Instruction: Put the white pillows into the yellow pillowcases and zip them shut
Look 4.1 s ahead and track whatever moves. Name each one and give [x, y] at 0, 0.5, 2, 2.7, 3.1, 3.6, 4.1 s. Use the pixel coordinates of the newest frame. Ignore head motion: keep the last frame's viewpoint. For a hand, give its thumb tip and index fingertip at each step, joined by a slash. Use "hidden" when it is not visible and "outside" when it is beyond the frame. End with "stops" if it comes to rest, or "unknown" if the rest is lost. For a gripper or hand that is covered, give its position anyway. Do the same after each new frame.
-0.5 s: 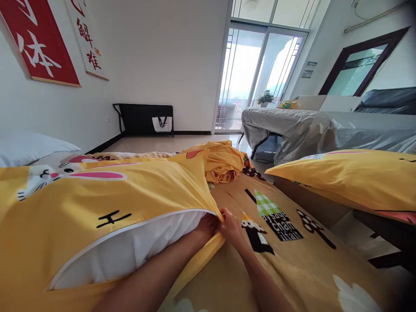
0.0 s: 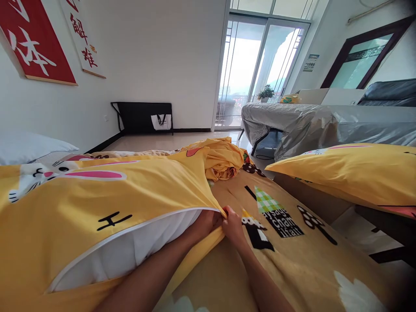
left hand: [219, 215]/[223, 220] [219, 213]/[224, 210] [216, 228]/[223, 232] [212, 216]/[220, 209] [215, 225]/[224, 228] [219, 220]/[227, 220] [218, 218]/[225, 214]
right hand: [226, 221]/[219, 214] [221, 215]/[220, 213] [221, 214]/[222, 211] stops

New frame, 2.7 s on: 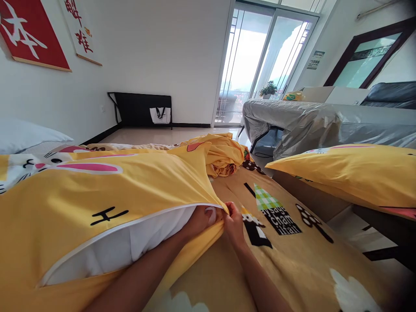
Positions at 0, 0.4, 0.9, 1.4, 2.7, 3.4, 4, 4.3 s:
left hand: [211, 212]/[220, 206] [215, 221]/[223, 225] [219, 216]/[226, 216] [217, 214]/[225, 211] [222, 213]/[225, 212] [218, 215]/[222, 217] [220, 219]/[226, 215] [221, 219]/[227, 216]
right hand: [222, 209]/[222, 208] [222, 209]/[223, 209] [220, 208]/[222, 209] [220, 208]/[221, 208] [221, 209]/[221, 211] [219, 208]/[219, 220] stops

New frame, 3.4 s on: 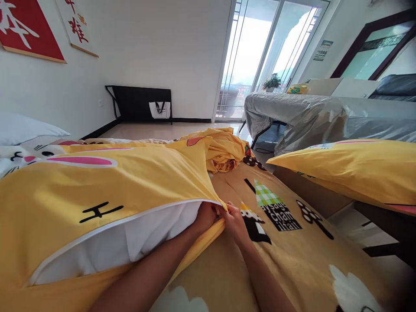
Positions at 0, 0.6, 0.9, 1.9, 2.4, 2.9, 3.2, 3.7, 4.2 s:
yellow rabbit-print pillowcase: [114, 199] [116, 202] [116, 200] [100, 261] [109, 250] [114, 234] [120, 241] [116, 236] [154, 244]
white pillow: [117, 241] [120, 242] [120, 242] [118, 219] [101, 201] [129, 181] [125, 195] [125, 172] [155, 197]
left hand: [217, 211]/[221, 212] [219, 215]/[226, 211] [221, 215]/[226, 212] [216, 225]/[218, 229] [170, 225]/[174, 215] [91, 212]/[68, 222] [41, 242]/[32, 253] outside [78, 219]/[78, 230]

